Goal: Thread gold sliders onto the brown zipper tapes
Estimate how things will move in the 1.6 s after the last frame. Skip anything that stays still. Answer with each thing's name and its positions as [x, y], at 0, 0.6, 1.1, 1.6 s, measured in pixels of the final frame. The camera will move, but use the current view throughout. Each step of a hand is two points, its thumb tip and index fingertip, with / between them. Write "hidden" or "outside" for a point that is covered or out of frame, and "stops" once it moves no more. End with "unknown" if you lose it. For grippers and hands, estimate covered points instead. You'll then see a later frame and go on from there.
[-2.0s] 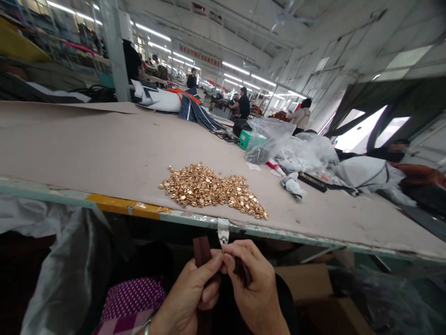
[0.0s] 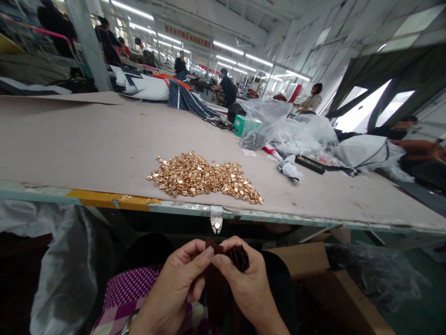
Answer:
single brown zipper tape: [215, 274] [214, 270] [213, 266] [213, 266]
small bundle of brown zipper tapes: [238, 263] [233, 281] [232, 277] [230, 277]
left hand: [215, 249]/[211, 260] [214, 233]/[207, 246] [217, 230]/[209, 244] [218, 229]/[210, 241]
right hand: [216, 257]/[219, 256] [224, 235]/[228, 246] [223, 233]/[225, 244] [220, 231]/[223, 242]

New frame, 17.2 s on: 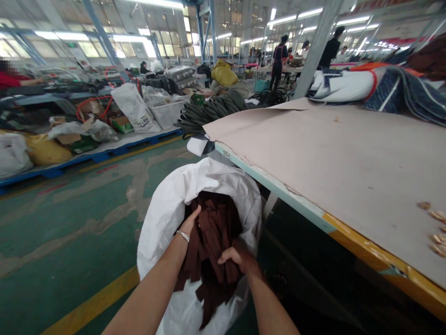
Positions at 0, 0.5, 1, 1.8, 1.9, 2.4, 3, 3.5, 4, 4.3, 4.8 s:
thick bundle of brown zipper tapes: [211, 247] [212, 247] [211, 241] [188, 270] [195, 270] [247, 331] outside outside outside outside hidden

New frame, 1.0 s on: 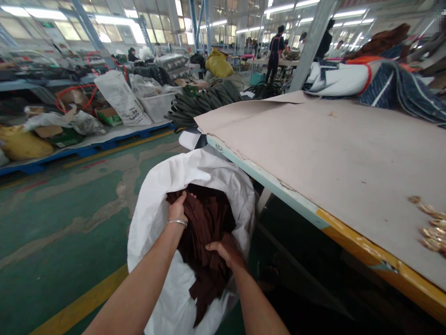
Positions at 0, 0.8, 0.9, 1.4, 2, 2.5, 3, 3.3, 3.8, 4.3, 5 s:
thick bundle of brown zipper tapes: [204, 237] [180, 268] [186, 268] [238, 333] outside outside outside outside hidden hidden hidden
right hand: [208, 238]/[207, 236] [207, 227]/[221, 210] [196, 247]/[210, 217] outside/[230, 324] unknown

